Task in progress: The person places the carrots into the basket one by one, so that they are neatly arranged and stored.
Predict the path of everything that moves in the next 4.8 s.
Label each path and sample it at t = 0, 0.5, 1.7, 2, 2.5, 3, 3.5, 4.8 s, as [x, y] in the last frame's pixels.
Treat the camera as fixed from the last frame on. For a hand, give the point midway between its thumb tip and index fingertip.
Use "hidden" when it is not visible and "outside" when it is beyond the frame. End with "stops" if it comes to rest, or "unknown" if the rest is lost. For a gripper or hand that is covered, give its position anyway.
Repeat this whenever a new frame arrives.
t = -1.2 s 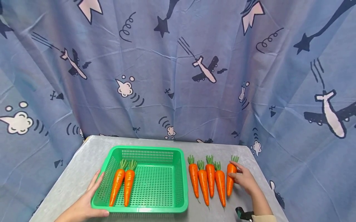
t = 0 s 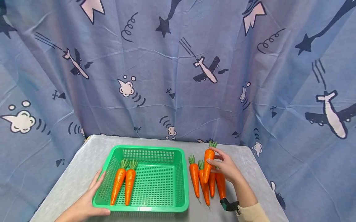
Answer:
orange carrot with green top: [208, 163] [197, 160] [164, 161] [157, 164] [146, 170] [140, 178] [139, 182] [140, 184]
right hand: [214, 153] [202, 151] [168, 151] [162, 154] [150, 161] [144, 169] [143, 174] [144, 173]

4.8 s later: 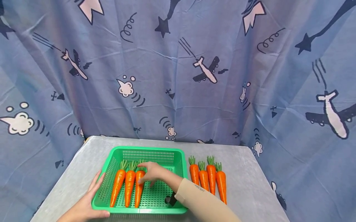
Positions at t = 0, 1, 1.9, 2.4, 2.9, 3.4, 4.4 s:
right hand: [144, 174] [154, 161] [168, 157] [179, 156] [188, 154] [197, 155] [219, 160]

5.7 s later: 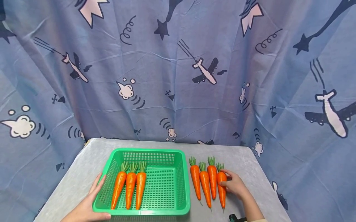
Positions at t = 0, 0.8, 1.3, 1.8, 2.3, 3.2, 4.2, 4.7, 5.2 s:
orange carrot with green top: [222, 186] [223, 177] [214, 170] [198, 163] [183, 161] [157, 167] [150, 180] [149, 185] [150, 187]
right hand: [226, 176] [228, 166] [220, 159] [205, 152] [187, 150] [161, 157] [154, 171] [153, 176] [153, 178]

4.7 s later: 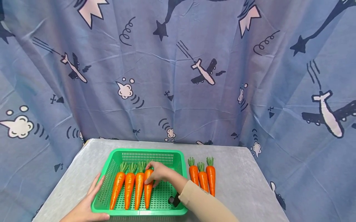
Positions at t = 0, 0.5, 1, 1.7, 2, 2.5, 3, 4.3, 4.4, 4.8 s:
right hand: [152, 177] [152, 179] [153, 172] [161, 160] [168, 159] [182, 159] [199, 160] [216, 168] stops

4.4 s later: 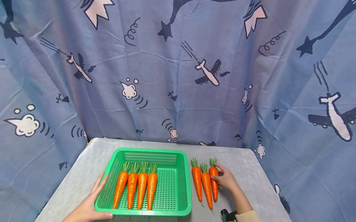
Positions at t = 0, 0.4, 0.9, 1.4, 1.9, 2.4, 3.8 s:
orange carrot with green top: [214, 181] [215, 181] [218, 176] [213, 170] [206, 163] [190, 160] [159, 177]
right hand: [219, 169] [218, 171] [223, 167] [218, 159] [210, 152] [194, 149] [162, 169]

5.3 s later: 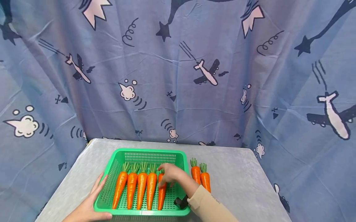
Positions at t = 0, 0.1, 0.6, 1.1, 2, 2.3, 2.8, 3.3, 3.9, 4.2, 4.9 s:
orange carrot with green top: [206, 182] [206, 182] [206, 182] [206, 182] [206, 182] [206, 182] [205, 188] [205, 182] [202, 169] [195, 165] [165, 163]
right hand: [164, 177] [164, 176] [167, 164] [181, 156] [211, 166] [211, 171] [207, 174] [210, 169] [207, 154] [200, 151] [168, 150]

